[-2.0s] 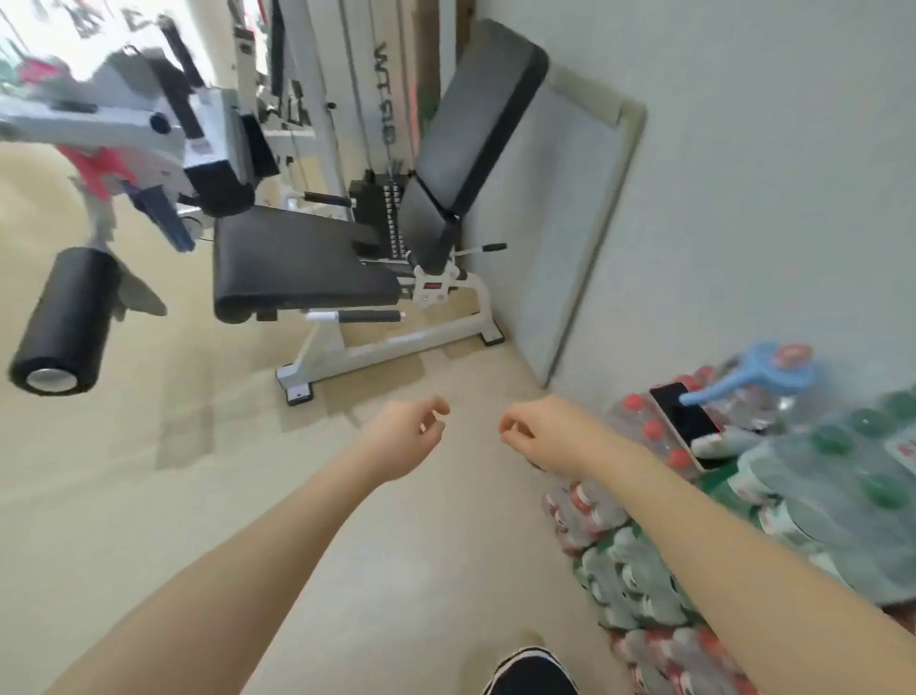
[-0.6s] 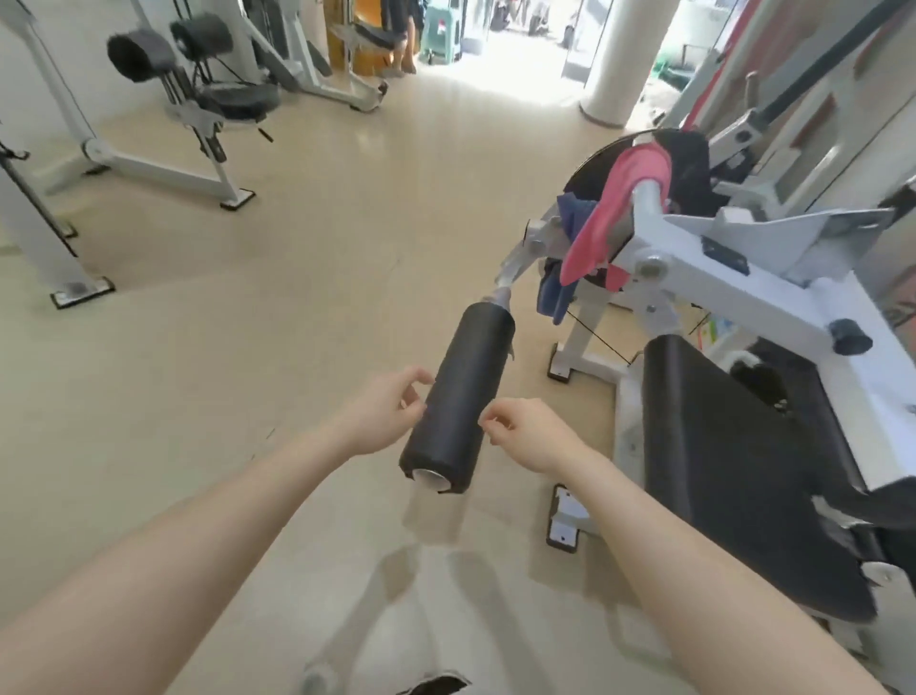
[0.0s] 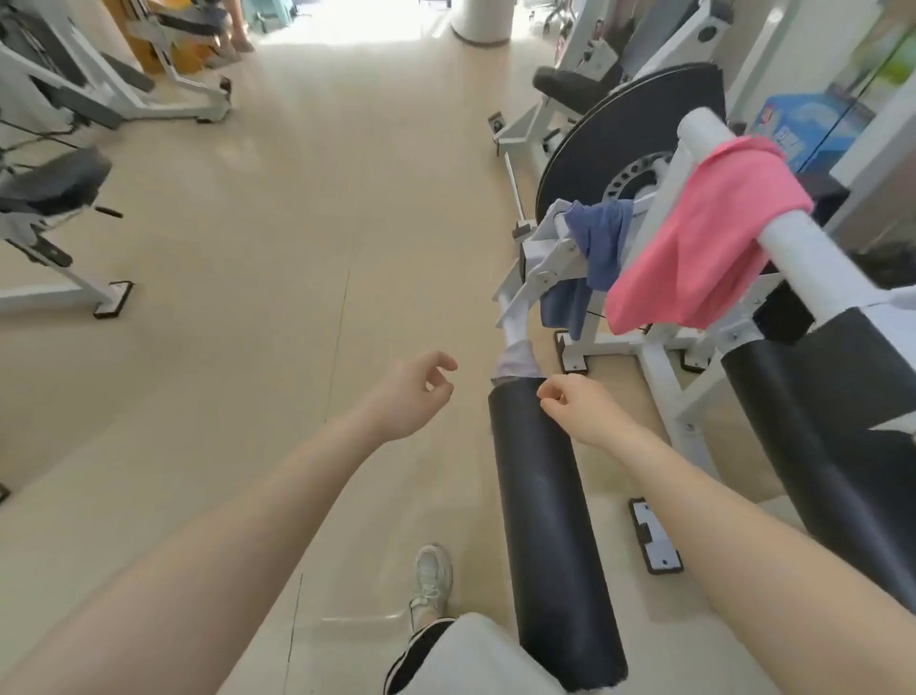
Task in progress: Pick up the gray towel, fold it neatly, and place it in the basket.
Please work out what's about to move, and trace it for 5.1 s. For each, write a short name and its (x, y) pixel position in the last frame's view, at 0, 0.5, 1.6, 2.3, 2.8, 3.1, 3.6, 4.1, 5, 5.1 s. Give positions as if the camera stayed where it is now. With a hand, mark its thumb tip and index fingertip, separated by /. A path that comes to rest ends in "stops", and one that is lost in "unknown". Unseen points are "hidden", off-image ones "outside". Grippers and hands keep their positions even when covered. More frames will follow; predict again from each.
gray towel: (515, 363) (515, 363) (511, 364) (396, 367) (310, 590) outside outside hidden hidden hidden
left hand: (446, 382)/(454, 368) (502, 273)/(528, 257) (497, 259)/(530, 256) (406, 307)/(443, 320) (272, 574)/(276, 595) outside unknown
right hand: (547, 397)/(540, 400) (534, 319)/(544, 300) (531, 338)/(535, 343) (421, 336)/(408, 323) (282, 682)/(258, 658) outside unknown

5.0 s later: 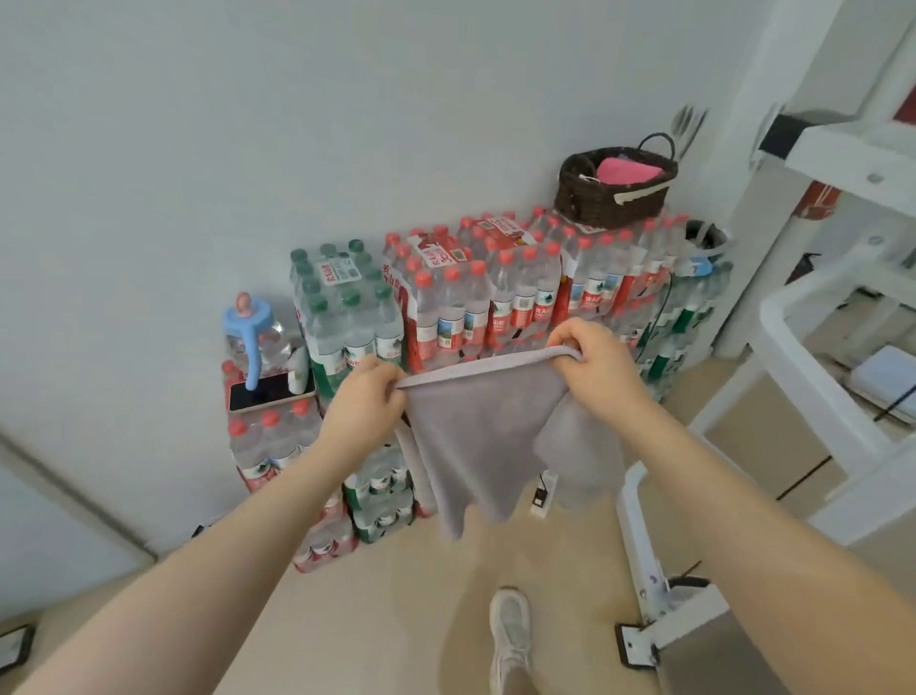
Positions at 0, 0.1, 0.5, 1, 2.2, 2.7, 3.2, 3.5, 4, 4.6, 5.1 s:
gray towel: (501, 430) (499, 392) (474, 267) (435, 243) (433, 266) (444, 258) (450, 264) (460, 262) (443, 254) (417, 250) (426, 238)
left hand: (391, 386)/(399, 397) (396, 351)/(405, 356) (410, 230)/(414, 237) (374, 177)/(369, 185) (493, 227)/(485, 214) (512, 222)/(488, 214) (490, 219)/(472, 216) (401, 230)/(386, 237) (343, 255)/(336, 271) (289, 225)/(288, 235) (307, 278)/(308, 297)
right hand: (561, 346)/(545, 344) (561, 305)/(543, 304) (530, 218)/(522, 212) (473, 184)/(478, 186) (522, 207)/(517, 211) (533, 208)/(528, 214) (492, 206)/(479, 208) (420, 223)/(409, 230) (352, 261)/(349, 260) (326, 233)/(318, 224) (352, 263)/(351, 252)

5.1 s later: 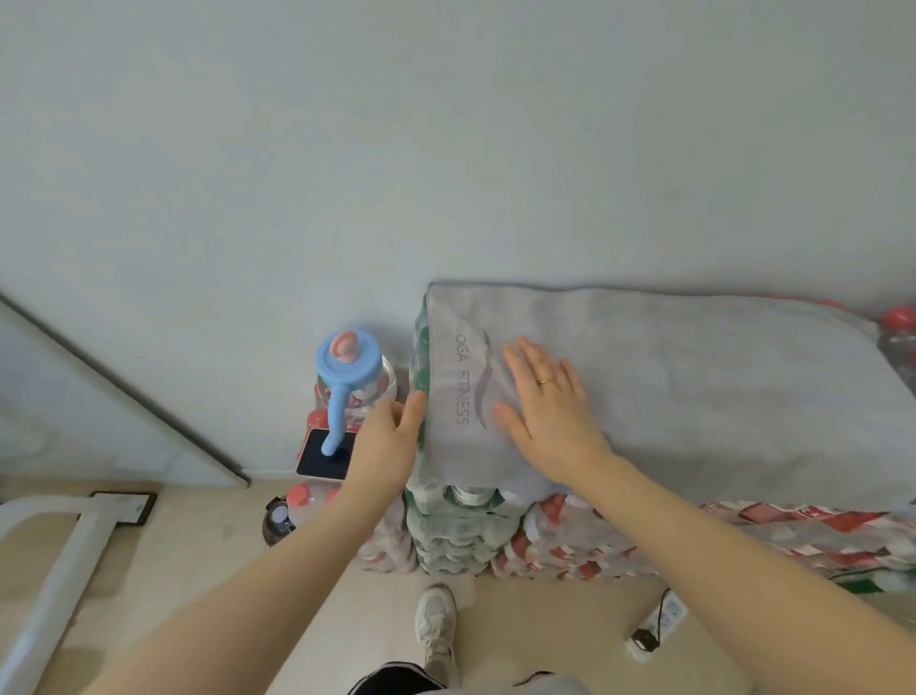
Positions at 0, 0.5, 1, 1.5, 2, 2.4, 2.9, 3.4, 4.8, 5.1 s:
gray towel: (658, 394) (670, 403) (649, 407) (670, 419) (718, 406) (718, 405) (701, 384) (670, 386) (681, 413) (713, 376)
left hand: (419, 389)/(408, 428) (461, 458)/(433, 461) (389, 462)/(374, 482) (543, 439)/(536, 415) (761, 421)/(758, 397) (756, 436)/(749, 415) (731, 416)/(740, 430) (674, 427)/(676, 424) (717, 338)/(748, 329) (801, 254)/(835, 223)
right hand: (498, 402)/(507, 346) (481, 463)/(495, 393) (553, 448)/(574, 397) (722, 470)/(758, 438) (874, 504)/(881, 482) (879, 492)/(867, 498) (750, 416)/(740, 398) (688, 424)/(680, 387) (748, 395)/(757, 335) (731, 386)/(782, 318)

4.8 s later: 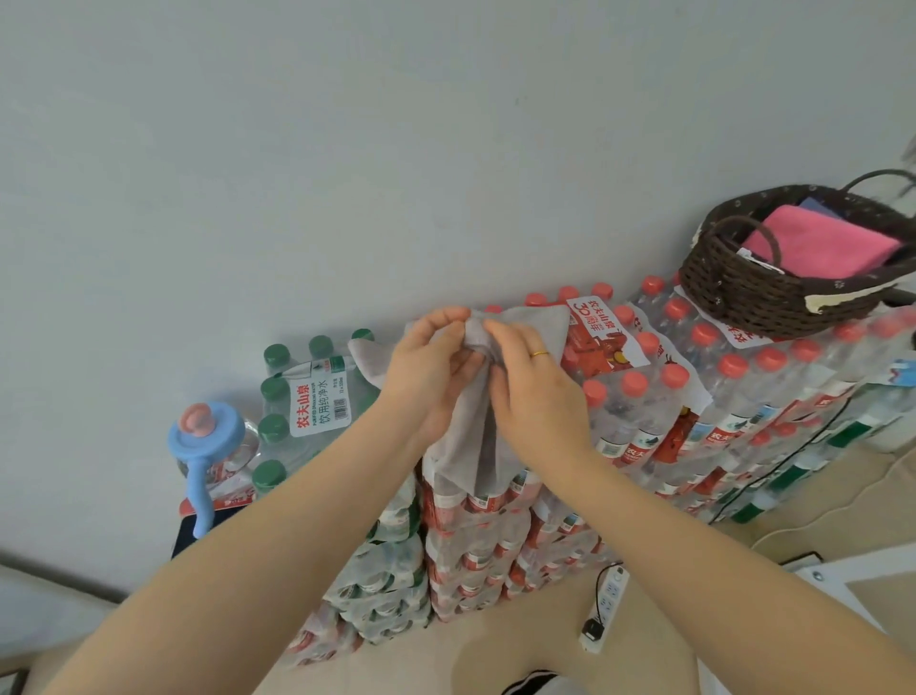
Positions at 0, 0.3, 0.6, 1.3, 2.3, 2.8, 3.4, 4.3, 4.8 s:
gray towel: (472, 394) (471, 356) (432, 336) (434, 339) (472, 421) (484, 402) (479, 403) (486, 406) (492, 415)
left hand: (460, 326)/(469, 314) (444, 253)/(446, 229) (327, 198)/(311, 166) (277, 267)/(275, 221) (366, 335)/(373, 340) (365, 311)/(370, 311) (352, 399)/(357, 400) (409, 484)/(408, 480) (417, 507)/(408, 515)
right hand: (493, 364)/(487, 317) (478, 359)/(497, 300) (506, 373)/(518, 323) (617, 281)/(620, 260) (608, 316)/(598, 320) (554, 269)/(556, 272) (549, 367)/(545, 341) (605, 437)/(600, 446) (634, 446)/(641, 433)

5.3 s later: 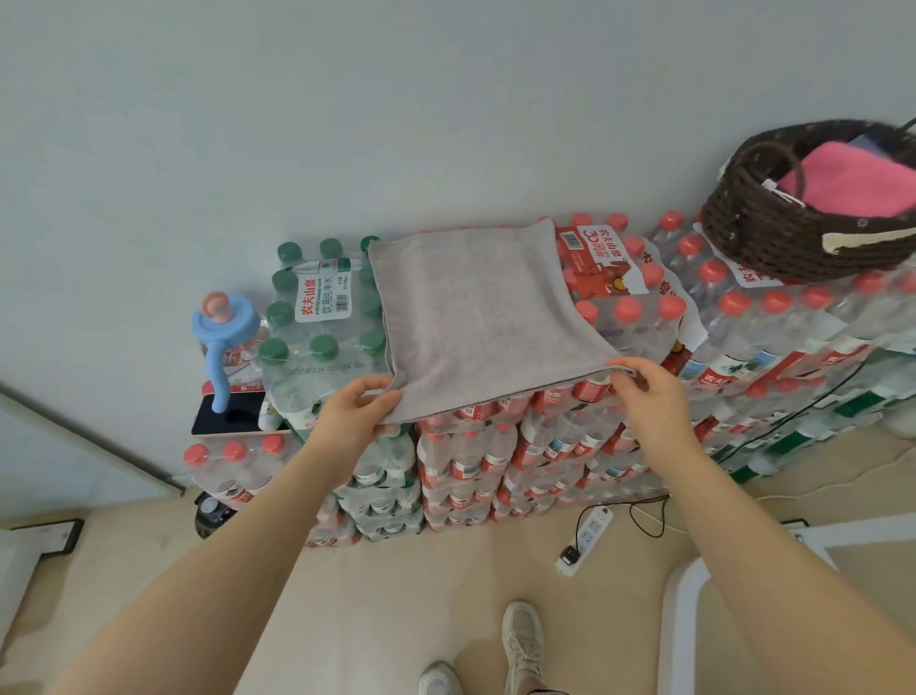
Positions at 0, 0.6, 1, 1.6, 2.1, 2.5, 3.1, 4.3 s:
gray towel: (484, 320) (489, 324) (489, 328) (504, 286) (536, 119) (562, 225) (553, 285) (539, 287)
left hand: (400, 391)/(401, 383) (389, 393)/(385, 406) (383, 391)/(371, 404) (392, 272)/(399, 273) (425, 31)/(443, 12) (448, 216)/(460, 217) (456, 237)/(460, 249) (440, 240)/(432, 223)
right hand: (614, 369)/(601, 358) (615, 374)/(614, 348) (650, 377)/(623, 362) (658, 247)/(666, 240) (728, 3)/outside (725, 199)/(711, 194) (670, 216)/(658, 225) (604, 215)/(621, 197)

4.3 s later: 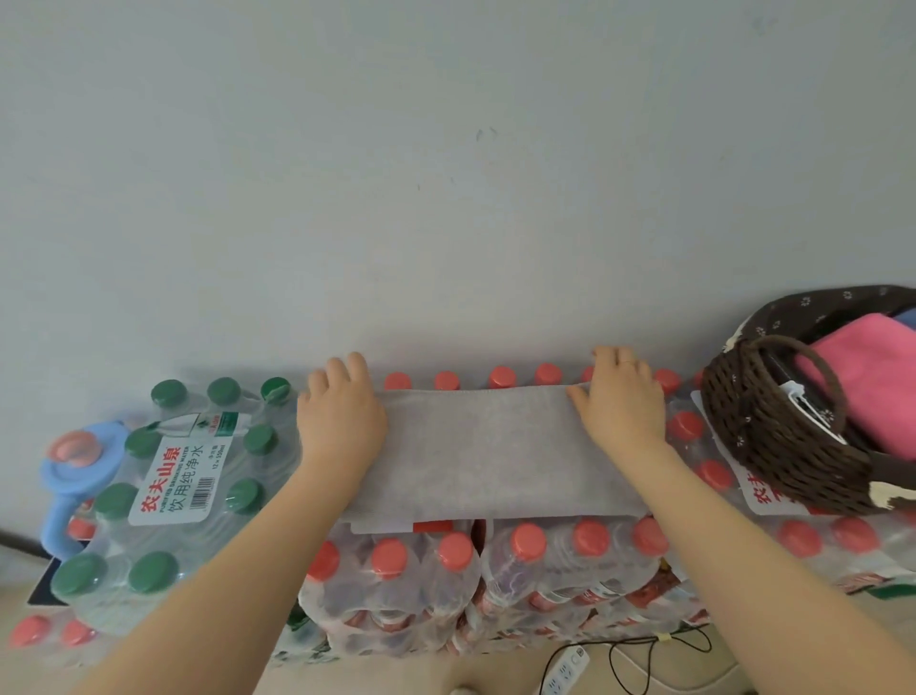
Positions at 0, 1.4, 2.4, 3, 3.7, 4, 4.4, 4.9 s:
gray towel: (490, 453) (520, 452) (525, 451) (524, 450) (510, 450) (512, 451) (517, 450) (560, 446)
left hand: (355, 401)/(350, 376) (596, 489)/(569, 405) (532, 426)/(550, 385) (575, 433)/(548, 384) (513, 427)/(481, 372) (495, 406)/(469, 408) (478, 446)/(475, 446) (596, 418)/(588, 394)
right hand: (574, 381)/(599, 356) (636, 434)/(639, 442) (547, 449)/(542, 428) (609, 512)/(576, 441) (531, 447)/(532, 394) (535, 447)/(537, 392) (532, 448)/(536, 391) (544, 449)/(561, 394)

